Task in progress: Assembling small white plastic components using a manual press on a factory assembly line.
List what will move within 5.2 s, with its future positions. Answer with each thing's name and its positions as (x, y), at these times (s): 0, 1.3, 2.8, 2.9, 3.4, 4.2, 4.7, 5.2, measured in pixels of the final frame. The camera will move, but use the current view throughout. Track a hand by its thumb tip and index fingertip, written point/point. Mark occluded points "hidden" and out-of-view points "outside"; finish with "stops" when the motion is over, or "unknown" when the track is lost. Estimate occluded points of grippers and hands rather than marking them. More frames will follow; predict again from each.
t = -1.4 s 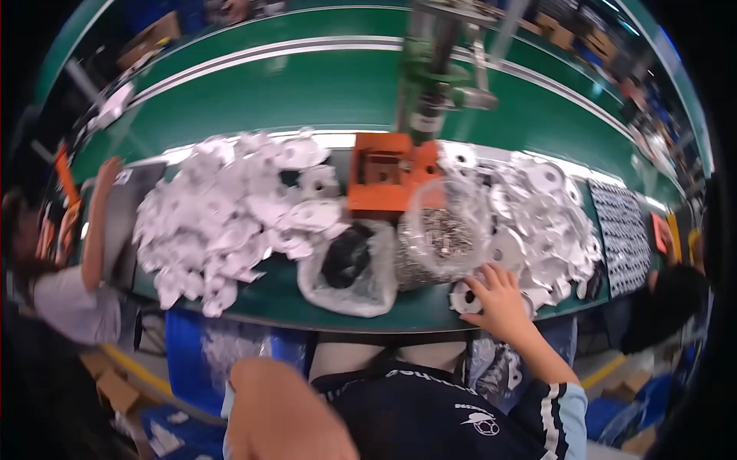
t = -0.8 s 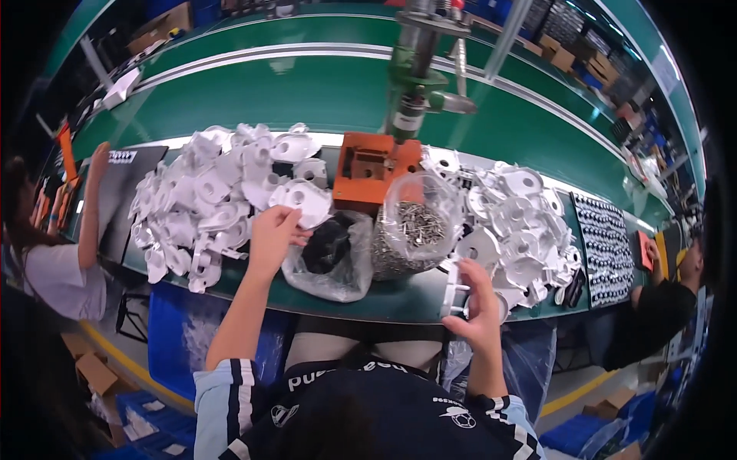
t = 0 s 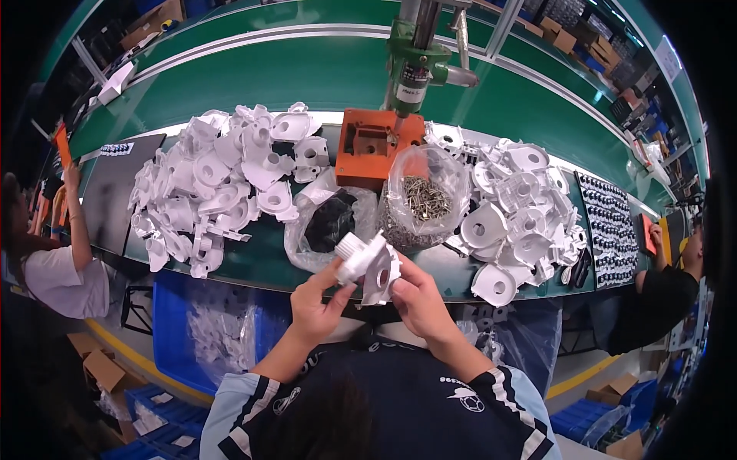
white plastic housing with tube: (357, 255) (344, 164) (388, 138) (392, 139) (383, 140) (385, 140) (378, 138) (379, 140)
white plastic cover with hole: (381, 276) (342, 177) hidden hidden hidden hidden hidden hidden
left hand: (350, 291)/(341, 268) (329, 197)/(327, 178) (378, 154)/(373, 142) (380, 156)/(376, 146) (374, 159)/(369, 148) (384, 185)/(376, 145) stops
right hand: (389, 280)/(378, 242) (412, 237)/(412, 209) (334, 239)/(333, 228) (332, 228)/(332, 217) (329, 221)/(330, 212) (455, 146)/(448, 135) (401, 151)/(400, 142) (466, 144)/(455, 135)

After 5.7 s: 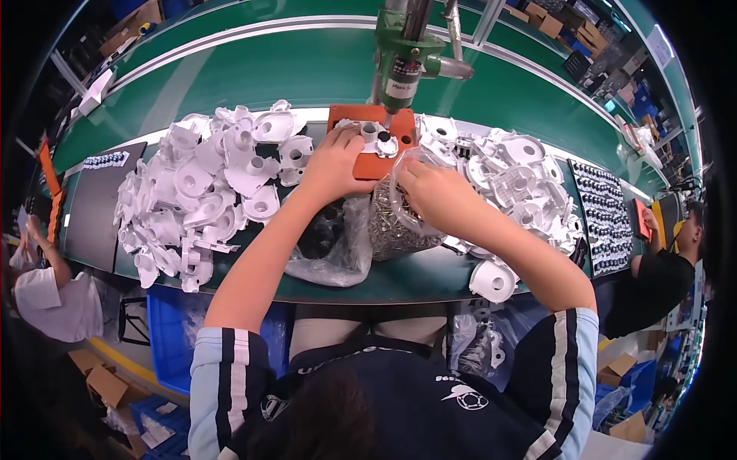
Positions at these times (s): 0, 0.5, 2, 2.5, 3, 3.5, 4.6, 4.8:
white plastic housing with tube: (370, 136) (365, 135) (365, 132) (367, 130) (366, 129) (353, 129) (323, 110) (299, 78)
press lever with red knob: (454, 29) (454, 29) (454, 29) (454, 29) (454, 29) (503, 88) (457, 29) (457, 29)
small metal rivet: hidden (428, 151) (386, 133) (387, 131) hidden hidden hidden hidden
left hand: (373, 181)/(357, 140) (371, 184)/(356, 141) (373, 183)/(359, 141) (371, 184)/(362, 142) (373, 182)/(360, 142) (380, 182)/(365, 143) (318, 118)/(314, 91) (293, 86)/(285, 62)
right hand: (417, 194)/(407, 182) (444, 161)/(427, 149) (400, 148)/(391, 134) (399, 159)/(387, 137) (482, 51)/(474, 52) (513, 146)/(497, 134) (457, 199)/(449, 185) (494, 180)/(491, 162)

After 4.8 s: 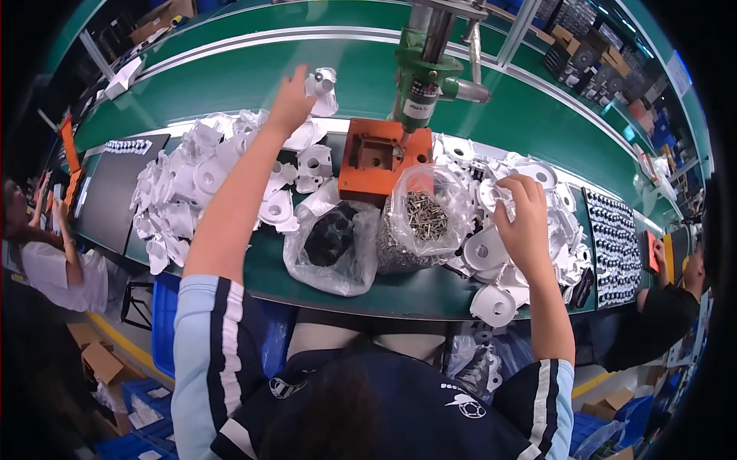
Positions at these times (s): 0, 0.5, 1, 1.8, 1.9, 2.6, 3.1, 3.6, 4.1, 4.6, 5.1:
white plastic housing with tube: (321, 90) (364, 83) stops
white plastic housing with tube: (303, 135) (315, 126) (369, 157) (379, 284) (386, 281) (363, 266) (382, 256) (389, 147) (382, 152) stops
white plastic cover with hole: hidden (524, 210) (524, 223) (391, 275) (394, 276) (386, 275) (393, 264) hidden hidden hidden hidden
small metal rivet: hidden hidden hidden hidden hidden hidden hidden hidden hidden (430, 214) (447, 137)
left hand: (317, 95)/(312, 72) (302, 146)/(296, 114) (317, 169)/(335, 162) (370, 259)/(401, 243) (369, 253)/(404, 240) (355, 247)/(375, 238) (363, 266)/(366, 252) (374, 160)/(381, 147) (359, 202)/(365, 182) (346, 238)/(347, 220) (386, 114)/(378, 113)
right hand: (504, 204)/(502, 186) (524, 213)/(532, 187) (513, 224)/(524, 203) (393, 298)/(376, 285) (398, 292)/(381, 278) (388, 275)/(372, 260) (384, 283)/(399, 223) (424, 223)/(425, 213) (426, 217)/(427, 212) (441, 217)/(438, 209) (454, 141)/(449, 141)

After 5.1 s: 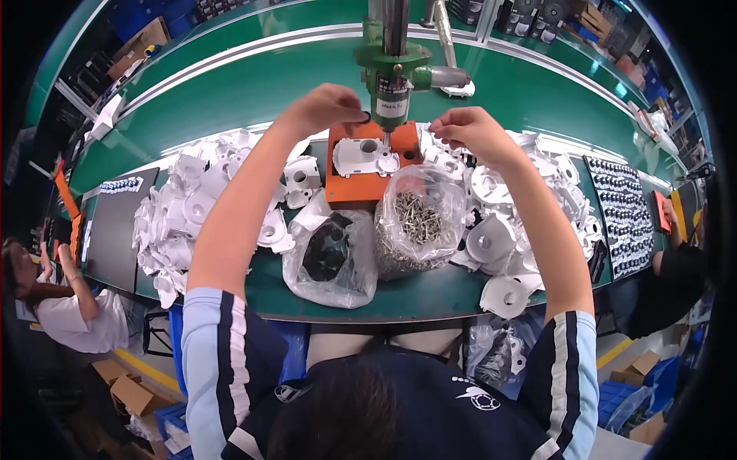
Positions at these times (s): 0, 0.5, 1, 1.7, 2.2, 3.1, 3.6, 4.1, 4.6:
white plastic housing with tube: (364, 156) (364, 156) (364, 156) (367, 155) (367, 156) (379, 155) (330, 163) (335, 201) (338, 190)
white plastic cover with hole: hidden hidden hidden hidden hidden hidden (319, 203) (328, 246) (327, 231)
small black disc: (363, 117) (383, 151) (387, 154) (387, 154) (387, 154) (387, 150) (334, 150) (352, 186) (352, 172)
small metal rivet: (430, 130) (410, 135) (392, 140) (390, 147) hidden hidden hidden hidden hidden
left hand: (362, 116)/(354, 116) (382, 143)/(368, 134) (383, 148)/(377, 142) (355, 176)/(355, 158) (378, 186)/(362, 170) (373, 161)/(374, 129) (329, 176)/(330, 142) (343, 213)/(345, 179) (339, 194)/(340, 163)
right hand: (438, 132)/(432, 133) (414, 132)/(407, 119) (407, 139)/(396, 121) (389, 150)/(386, 141) outside (477, 16)/(470, 13) (511, 165)/(512, 144) (508, 166)/(513, 147) (521, 155)/(519, 143)

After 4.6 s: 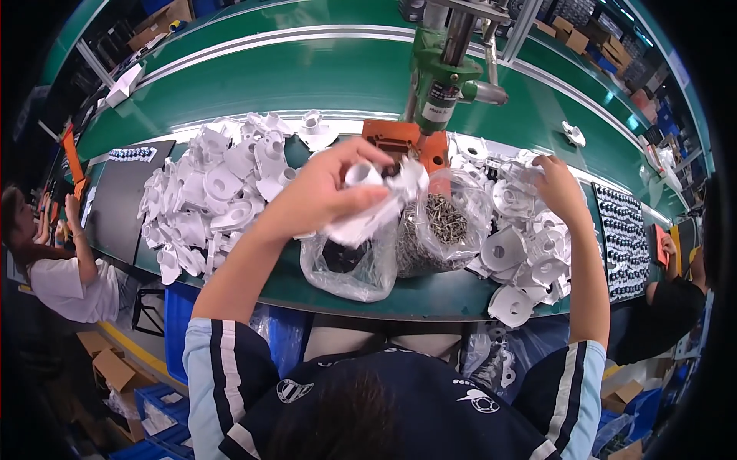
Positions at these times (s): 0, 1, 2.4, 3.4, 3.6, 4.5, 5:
white plastic housing with tube: (378, 184) (532, 120) stops
white plastic housing with tube: (316, 130) (349, 108) (361, 205) (308, 272) (315, 272) (343, 277) (333, 214)
white plastic cover with hole: (525, 174) (544, 149) (400, 202) (434, 245) (375, 277) (371, 271) (359, 218)
left hand: (380, 188)/(381, 158) (338, 117)/(337, 100) (370, 236)/(351, 197) (306, 275)/(276, 258) (312, 269)/(297, 258) (317, 284)/(333, 259) (347, 238)/(340, 221)
right hand: (539, 175)/(538, 164) (572, 154)/(567, 147) (415, 228)/(404, 226) (449, 297)/(448, 222) (378, 314)/(390, 259) (375, 305)/(392, 250) (402, 269)/(405, 223)

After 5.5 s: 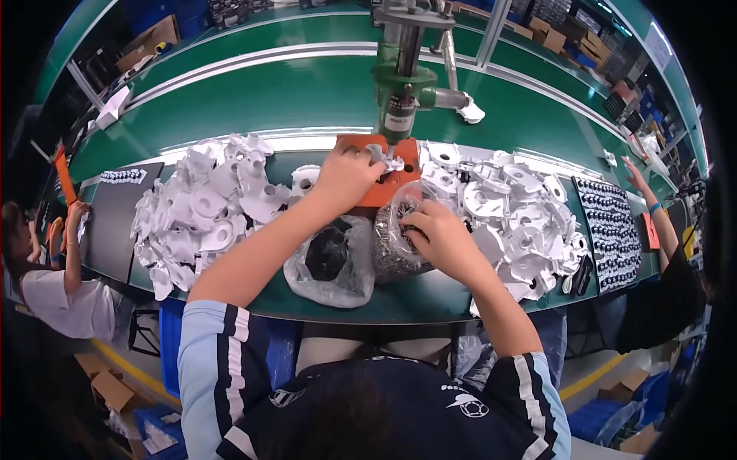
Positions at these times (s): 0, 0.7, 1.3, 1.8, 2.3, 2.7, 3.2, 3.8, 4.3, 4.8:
white plastic housing with tube: (382, 160) (370, 163) (366, 163) (366, 163) (366, 163) (366, 163) (370, 163) (372, 164) (384, 163) (363, 166)
press lever with red knob: (450, 60) (450, 60) (450, 60) (450, 60) (450, 60) (450, 60) (450, 60) (450, 60) (459, 63) (424, 141)
small metal rivet: hidden hidden (437, 190) (439, 151) (414, 138) (393, 157) (392, 156) (391, 157) hidden hidden
left hand: (366, 172)/(368, 168) (361, 183)/(359, 170) (337, 242)/(340, 231) (335, 154)/(329, 156) (383, 155)/(379, 145) (383, 144)/(378, 140) (367, 198)/(359, 167) (369, 203)/(360, 171) (368, 210)/(364, 176) (372, 212)/(362, 175)
right hand: (413, 231)/(406, 220) (414, 217)/(415, 209) (448, 188)/(439, 188) (449, 150)/(442, 150) (421, 139)/(418, 139) (396, 155)/(392, 141) (393, 157)/(389, 150) (394, 156)/(390, 149) (444, 88)/(433, 85) (458, 196)/(463, 189)

